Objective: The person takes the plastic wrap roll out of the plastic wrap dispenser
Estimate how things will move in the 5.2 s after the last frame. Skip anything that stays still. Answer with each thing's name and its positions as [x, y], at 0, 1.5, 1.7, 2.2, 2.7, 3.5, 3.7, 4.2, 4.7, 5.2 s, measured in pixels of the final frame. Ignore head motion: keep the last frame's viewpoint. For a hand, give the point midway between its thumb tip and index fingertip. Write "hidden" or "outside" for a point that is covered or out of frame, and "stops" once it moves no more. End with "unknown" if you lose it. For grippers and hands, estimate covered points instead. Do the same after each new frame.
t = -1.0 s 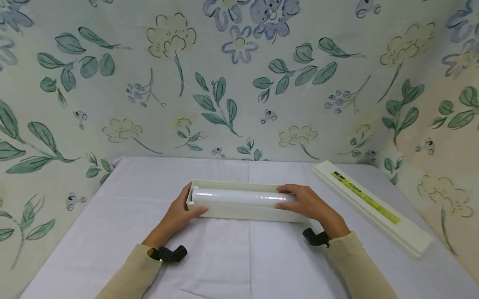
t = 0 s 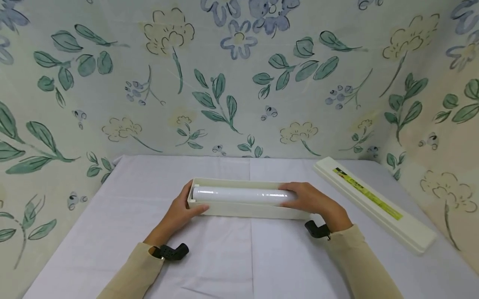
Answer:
plastic wrap roll: [246, 196] [248, 196] [249, 195] [250, 194] [250, 194] [259, 188] [263, 185] [274, 177] [286, 171] [296, 168]
right hand: [283, 198] [283, 196] [283, 196] [283, 194] [284, 194] [297, 188] [301, 186] [312, 181] [323, 178] [332, 176]

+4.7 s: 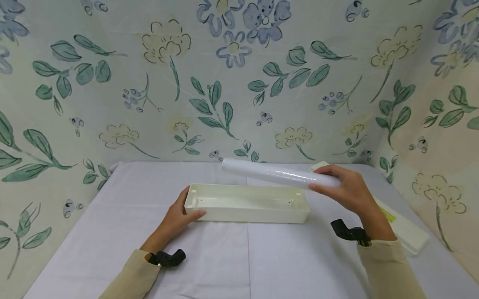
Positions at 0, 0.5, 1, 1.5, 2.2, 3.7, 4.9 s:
plastic wrap roll: [281, 174] [291, 171] [300, 171] [305, 171] [314, 173] hidden [322, 179]
right hand: [317, 180] [325, 178] [332, 177] [337, 178] [345, 179] unknown

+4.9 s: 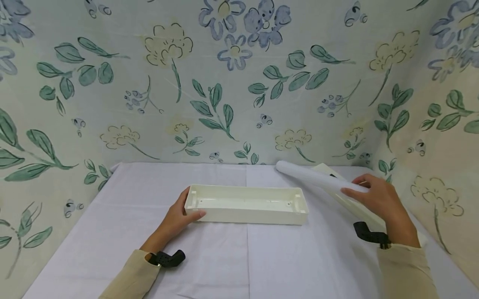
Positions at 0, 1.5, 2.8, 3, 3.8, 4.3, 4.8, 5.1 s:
plastic wrap roll: [321, 180] [320, 188] [319, 194] stops
right hand: [353, 187] [351, 205] [350, 211] stops

